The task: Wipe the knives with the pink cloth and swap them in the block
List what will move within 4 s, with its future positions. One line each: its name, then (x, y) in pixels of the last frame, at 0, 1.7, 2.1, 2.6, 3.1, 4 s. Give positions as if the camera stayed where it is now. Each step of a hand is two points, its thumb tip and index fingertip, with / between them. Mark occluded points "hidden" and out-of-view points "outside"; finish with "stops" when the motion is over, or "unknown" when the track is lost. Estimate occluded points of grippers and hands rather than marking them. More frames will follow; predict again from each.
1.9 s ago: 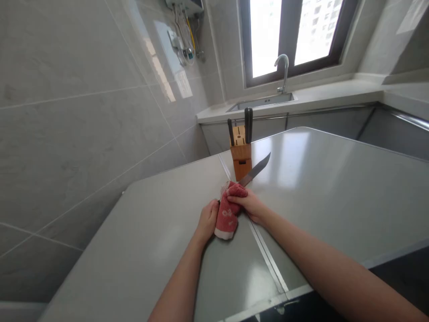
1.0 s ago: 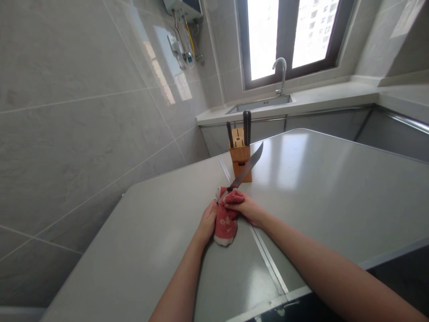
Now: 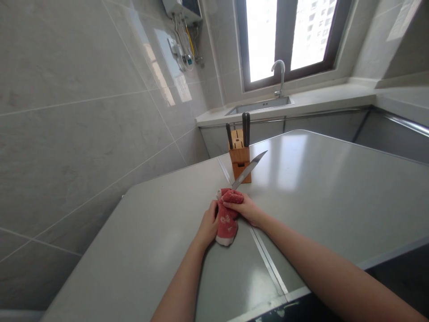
slim pointed knife: (240, 180) (228, 112) (234, 114) (234, 112) (239, 104) (236, 112)
left hand: (226, 208)/(225, 207) (214, 95)/(202, 116) (222, 98)/(210, 118) (222, 93)/(209, 111) (225, 80)/(212, 101) (228, 85)/(216, 104)

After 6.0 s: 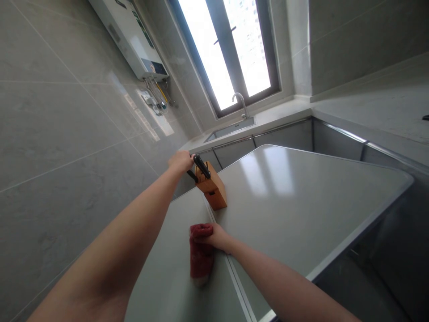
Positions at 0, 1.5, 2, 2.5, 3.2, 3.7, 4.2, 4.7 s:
black-handled cleaver: (204, 169) (200, 165) (183, 152) (141, 160) (166, 223) (175, 228) (188, 229) (194, 224)
left hand: (196, 156)/(191, 161) (192, 143)/(186, 151) (147, 120)/(145, 132) (71, 198)/(81, 209) (133, 264)/(139, 272) (138, 265)/(144, 275) (146, 257)/(150, 263) (157, 249)/(159, 253)

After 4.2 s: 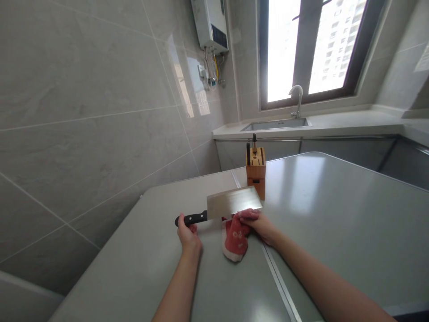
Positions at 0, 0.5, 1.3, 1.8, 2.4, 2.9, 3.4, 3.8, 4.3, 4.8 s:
pink cloth: (237, 236) (240, 226) (242, 224) stops
black-handled cleaver: (225, 205) (231, 202) (236, 202) stops
left hand: (184, 213)/(186, 220) (194, 211)/(194, 215) (200, 211)/(200, 214) (201, 212)/(201, 214) stops
right hand: (240, 219)/(238, 215) (245, 209)/(244, 208) (247, 206)/(247, 205) stops

